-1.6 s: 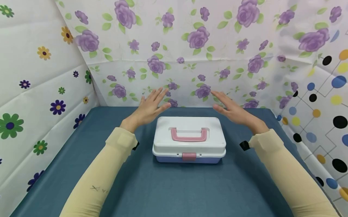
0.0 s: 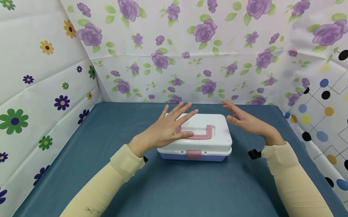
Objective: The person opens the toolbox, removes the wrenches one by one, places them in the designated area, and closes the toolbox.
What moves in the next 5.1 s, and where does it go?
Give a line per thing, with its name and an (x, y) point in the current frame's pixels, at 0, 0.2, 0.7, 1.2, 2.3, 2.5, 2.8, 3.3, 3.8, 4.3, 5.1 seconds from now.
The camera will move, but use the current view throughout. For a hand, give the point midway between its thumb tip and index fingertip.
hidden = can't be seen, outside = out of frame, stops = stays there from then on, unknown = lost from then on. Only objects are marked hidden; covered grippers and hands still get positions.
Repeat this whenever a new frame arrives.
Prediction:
left hand: (192, 121) (194, 125) (199, 134) (201, 141) unknown
right hand: (221, 109) (220, 110) (225, 115) (225, 120) (221, 124) (221, 125) stops

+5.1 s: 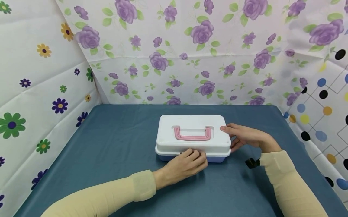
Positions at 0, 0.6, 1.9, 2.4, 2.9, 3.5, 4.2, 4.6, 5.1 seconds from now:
left hand: (199, 159) (199, 159) (197, 158) (197, 160) (199, 169) (196, 176) (193, 174) (192, 171) (192, 169)

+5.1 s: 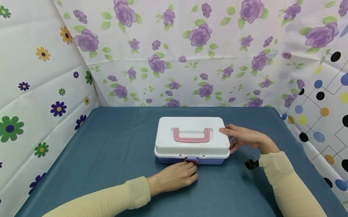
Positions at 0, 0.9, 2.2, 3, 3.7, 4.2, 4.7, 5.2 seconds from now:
left hand: (191, 171) (193, 172) (173, 138) (173, 143) (172, 143) (172, 143) (171, 137) (171, 126)
right hand: (218, 129) (218, 129) (218, 122) (212, 140) (213, 139) (212, 141) (214, 133) (216, 124)

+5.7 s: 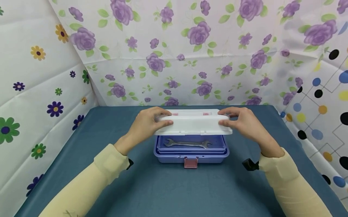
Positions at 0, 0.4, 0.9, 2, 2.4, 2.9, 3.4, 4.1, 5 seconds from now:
white and lavender toolbox with pink handle and latch: (192, 137) (192, 137) (191, 138) (191, 135) (191, 134) (191, 132) (191, 131) stops
left hand: (170, 119) (166, 118) (161, 123) (160, 111) (158, 108) (158, 102) (157, 99) (155, 96) (156, 93)
right hand: (215, 118) (216, 116) (216, 114) (223, 111) (223, 108) (223, 103) (224, 100) (222, 95) (220, 94)

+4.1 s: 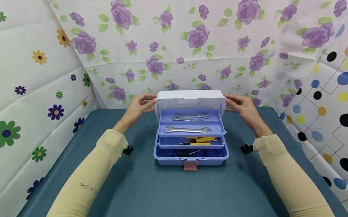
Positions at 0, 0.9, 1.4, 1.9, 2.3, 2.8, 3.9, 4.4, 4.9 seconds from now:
left hand: (154, 99) (155, 96) (156, 95) (157, 97) (158, 97) (159, 97) (159, 105) (160, 108) (160, 109)
right hand: (221, 97) (219, 96) (218, 95) (215, 95) (214, 96) (214, 97) (211, 106) stops

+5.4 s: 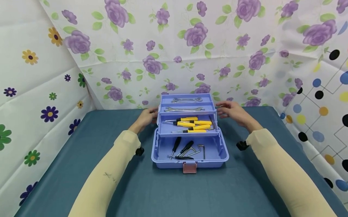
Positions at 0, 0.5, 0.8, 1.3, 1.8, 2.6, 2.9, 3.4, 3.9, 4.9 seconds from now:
left hand: (157, 109) (155, 110) (155, 112) (156, 112) (157, 112) (157, 112) (157, 112) (153, 107) (153, 103) (163, 91)
right hand: (214, 106) (218, 112) (218, 121) (221, 133) (220, 126) (217, 133) stops

